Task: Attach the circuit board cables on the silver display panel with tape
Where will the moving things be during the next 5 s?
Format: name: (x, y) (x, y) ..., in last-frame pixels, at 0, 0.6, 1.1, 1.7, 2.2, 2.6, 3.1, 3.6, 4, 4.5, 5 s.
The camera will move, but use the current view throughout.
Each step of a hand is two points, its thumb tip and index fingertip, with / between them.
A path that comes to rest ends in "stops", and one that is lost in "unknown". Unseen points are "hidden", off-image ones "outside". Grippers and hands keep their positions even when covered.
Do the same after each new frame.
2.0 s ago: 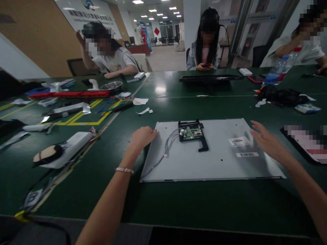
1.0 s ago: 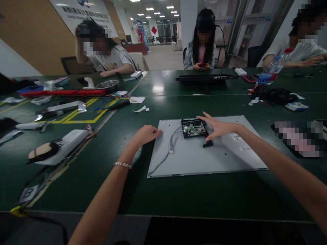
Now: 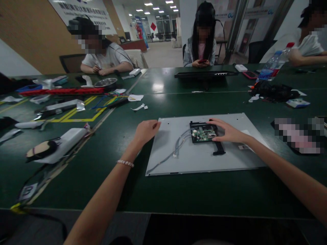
long white tape strip: (138, 108) (138, 108) (142, 107) (145, 108) (148, 108) (147, 104) (147, 99) (164, 115) (183, 131) (178, 131) (178, 131)
short white tape strip: (146, 107) (146, 107) hidden hidden hidden hidden hidden hidden hidden hidden (178, 138)
left hand: (160, 123)/(157, 130) (154, 117)/(154, 113) (148, 108)/(144, 107) (147, 109)/(143, 103) (147, 109)/(147, 108) (143, 109)/(143, 109) (147, 101)/(149, 100) (183, 125)/(187, 125) (181, 132)/(185, 131) (175, 130)/(178, 129) (187, 135)/(192, 134)
right hand: (214, 140)/(207, 122) (217, 143)/(211, 124) (215, 143)/(210, 124) (216, 142)/(210, 127) stops

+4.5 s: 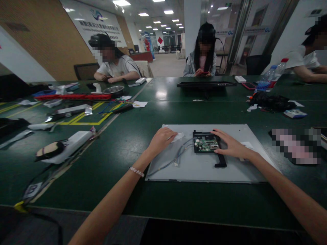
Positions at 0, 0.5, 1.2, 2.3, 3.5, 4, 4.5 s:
long white tape strip: (178, 137) (178, 137) (177, 137) (177, 137) (179, 139) (180, 152) (184, 153)
short white tape strip: hidden (177, 143) (191, 152) (213, 133) (209, 131) stops
left hand: (176, 136)/(179, 135) (186, 141)/(191, 140) (196, 153)/(202, 153) (197, 159)/(205, 151) (174, 134)/(175, 135) (178, 145)/(178, 147) (182, 146)/(183, 146)
right hand: (216, 151)/(211, 132) (212, 147)/(209, 127) (202, 153)/(200, 149) (212, 133)/(208, 133) (217, 140)/(211, 135) (204, 157)/(194, 148) (197, 172)/(186, 161)

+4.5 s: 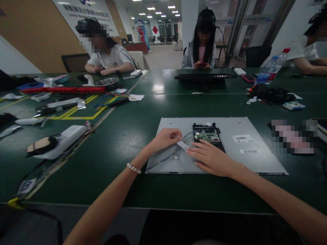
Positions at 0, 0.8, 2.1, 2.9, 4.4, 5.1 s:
left hand: (181, 139)/(182, 139) (178, 132)/(182, 129) (185, 137)/(186, 137) (183, 140)/(182, 142) (186, 144)/(183, 136) (182, 131)/(180, 123)
right hand: (197, 164)/(186, 154) (195, 165)/(186, 156) (194, 154)/(189, 152) (195, 154)/(186, 151) (214, 126)/(211, 124) (256, 154)/(248, 139)

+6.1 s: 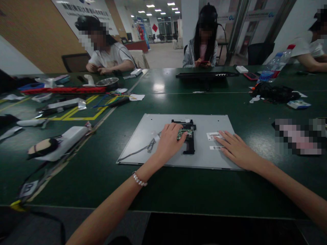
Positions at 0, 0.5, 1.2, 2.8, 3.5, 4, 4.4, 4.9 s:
silver display panel: (183, 140) (163, 138) (143, 133) (146, 131) stops
long white tape strip: (152, 144) (152, 144) (152, 144) (152, 144) (152, 144) (152, 144) (152, 144) (114, 127)
left hand: (185, 133)/(183, 130) (184, 134)/(183, 131) (182, 134)/(181, 132) (180, 134)/(180, 132) (149, 123)/(148, 121) (146, 116)/(143, 115) (148, 122)/(146, 119) (114, 133)/(113, 130)
right hand: (222, 150)/(215, 138) (195, 147)/(192, 136) (170, 145)/(168, 133) unknown

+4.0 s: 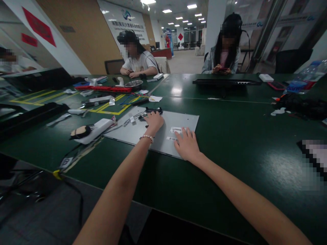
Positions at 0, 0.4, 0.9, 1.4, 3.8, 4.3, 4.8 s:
long white tape strip: (132, 120) (132, 120) (133, 122) (148, 98) (160, 107) stops
left hand: (160, 116)/(159, 114) (162, 121)/(160, 118) (132, 128)/(132, 124) (144, 100)/(144, 100) (118, 128)/(113, 127) (96, 135)/(100, 135) (90, 126)/(91, 129)
right hand: (175, 141)/(176, 132) (175, 141)/(176, 132) (175, 141)/(176, 132) (175, 141)/(176, 132) (196, 117)/(195, 117) stops

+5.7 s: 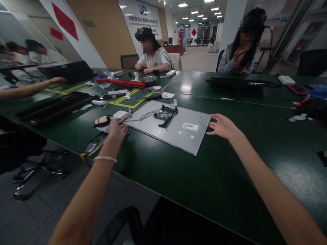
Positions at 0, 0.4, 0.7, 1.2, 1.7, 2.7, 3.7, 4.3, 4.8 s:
silver display panel: (172, 124) (172, 122) (172, 122) (172, 122) (172, 122) (172, 122) (176, 128) (175, 128) (190, 134)
left hand: (124, 118)/(125, 120) (200, 146)/(199, 140) (203, 139)/(201, 131) (207, 135)/(204, 126) (206, 132)/(207, 127) (204, 140)/(204, 135) (168, 114)/(168, 110) (149, 110)/(145, 108) unknown
right hand: (211, 115)/(209, 114) (211, 124)/(207, 123) (209, 124)/(205, 122) (212, 125)/(210, 124) (213, 126)/(210, 126) (200, 133)/(205, 133) (211, 137)/(208, 130) (208, 140)/(210, 127) (227, 137)/(228, 128)

